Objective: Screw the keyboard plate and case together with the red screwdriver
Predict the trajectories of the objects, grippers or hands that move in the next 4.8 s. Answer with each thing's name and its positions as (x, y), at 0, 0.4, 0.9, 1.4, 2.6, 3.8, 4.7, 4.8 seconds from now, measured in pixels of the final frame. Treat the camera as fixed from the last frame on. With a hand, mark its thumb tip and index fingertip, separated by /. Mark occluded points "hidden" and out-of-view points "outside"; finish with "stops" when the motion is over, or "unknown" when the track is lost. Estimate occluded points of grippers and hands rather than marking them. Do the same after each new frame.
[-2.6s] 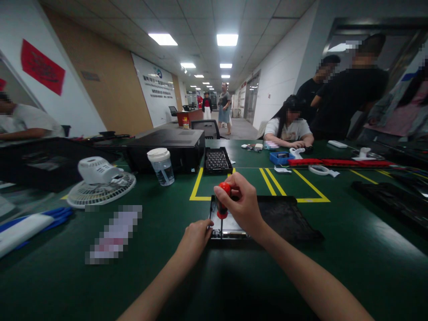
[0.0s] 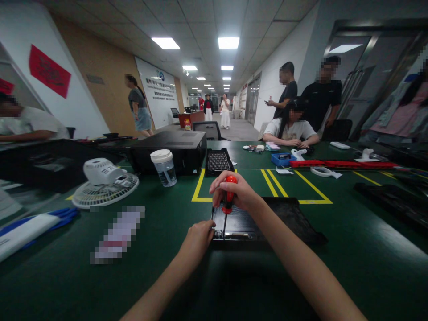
right hand: (221, 185)/(218, 186) (231, 173)/(227, 188) (231, 176)/(225, 186) (227, 181)/(222, 188) (223, 184)/(224, 186) (215, 192)/(223, 193) (212, 192)/(224, 194) (212, 190)/(225, 193)

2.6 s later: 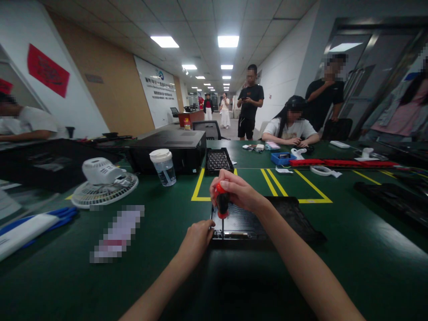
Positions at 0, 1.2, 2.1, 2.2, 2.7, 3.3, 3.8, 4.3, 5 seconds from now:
right hand: (221, 183)/(222, 186) (213, 192)/(221, 193) (210, 191)/(222, 194) (210, 190)/(223, 193) (212, 185)/(227, 191) (212, 184)/(228, 192) (213, 184)/(227, 194) (213, 183)/(226, 195) (212, 183)/(219, 184)

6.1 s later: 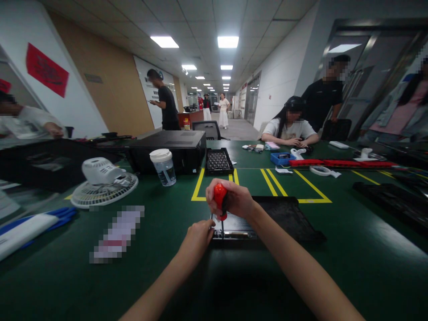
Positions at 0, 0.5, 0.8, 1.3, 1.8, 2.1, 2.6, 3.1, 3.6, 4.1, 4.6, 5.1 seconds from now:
right hand: (223, 183)/(213, 197) (227, 181)/(215, 193) (227, 183)/(215, 194) (229, 184)/(218, 192) (225, 190)/(215, 194) (222, 192)/(216, 194) (221, 192)/(219, 193) (221, 192)/(223, 191) (219, 193)/(223, 191) (217, 193)/(223, 192) (215, 192)/(225, 191) (214, 192)/(226, 191)

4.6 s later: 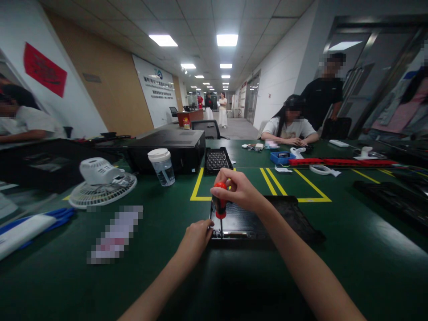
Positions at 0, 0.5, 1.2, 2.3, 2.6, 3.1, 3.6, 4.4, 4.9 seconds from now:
right hand: (212, 192)/(221, 191) (210, 192)/(223, 191) (208, 189)/(226, 191) (207, 184)/(224, 192) (207, 186)/(221, 187) (209, 188)/(201, 187) (220, 177)/(215, 188) (226, 176)/(215, 187) (225, 179)/(214, 188)

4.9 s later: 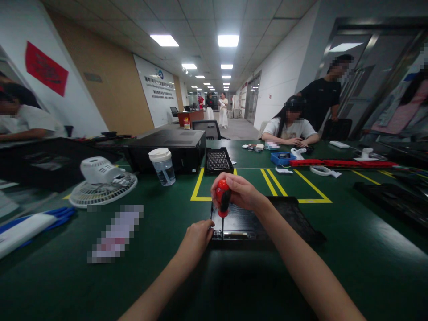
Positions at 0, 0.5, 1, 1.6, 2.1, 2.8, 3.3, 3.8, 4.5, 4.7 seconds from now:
right hand: (227, 180)/(216, 188) (225, 184)/(215, 188) (224, 185)/(216, 186) (220, 187)/(217, 186) (219, 189)/(223, 186) (215, 190)/(226, 186) (214, 190)/(227, 187) (213, 187)/(227, 187) (211, 183)/(228, 187) (212, 181)/(228, 187)

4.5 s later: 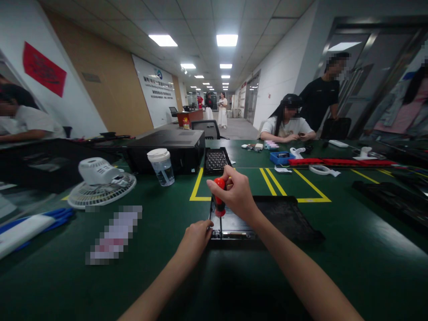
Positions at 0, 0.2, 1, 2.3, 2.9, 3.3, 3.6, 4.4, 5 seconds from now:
right hand: (208, 183)/(226, 187) (209, 181)/(225, 187) (209, 181)/(224, 190) (212, 181)/(213, 184) (223, 177)/(214, 189) (225, 177)/(215, 188) (226, 177)/(215, 190) (224, 183)/(209, 195) (223, 182)/(212, 191)

